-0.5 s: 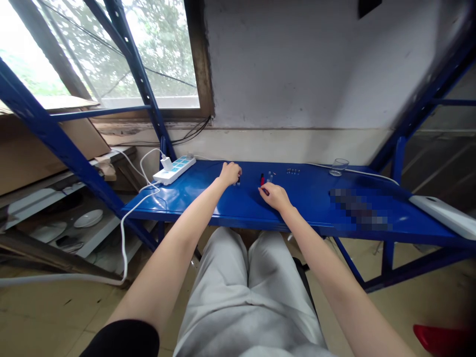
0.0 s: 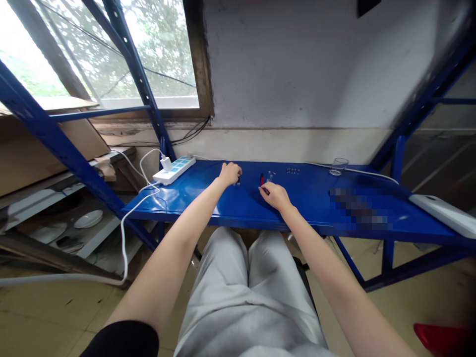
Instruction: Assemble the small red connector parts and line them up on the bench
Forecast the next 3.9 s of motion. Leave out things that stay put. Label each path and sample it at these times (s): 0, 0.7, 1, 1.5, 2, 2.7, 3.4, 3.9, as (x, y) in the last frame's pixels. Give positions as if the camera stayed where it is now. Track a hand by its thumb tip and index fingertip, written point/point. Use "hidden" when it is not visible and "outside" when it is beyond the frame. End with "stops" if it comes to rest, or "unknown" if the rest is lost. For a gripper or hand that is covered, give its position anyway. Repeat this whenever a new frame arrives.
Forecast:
left hand: (237, 175)/(240, 176) (248, 169)/(252, 164) (259, 186)/(261, 171) (260, 185)/(264, 178) (256, 182)/(257, 181) (253, 182)/(253, 181) (251, 183)/(253, 181) (258, 184)/(259, 182)
right hand: (260, 188)/(261, 192) (281, 181)/(279, 182) (281, 184)/(278, 183) (276, 189)/(271, 188) (270, 190)/(265, 187) (266, 189)/(264, 188) (273, 181)/(273, 183) (269, 181)/(270, 183)

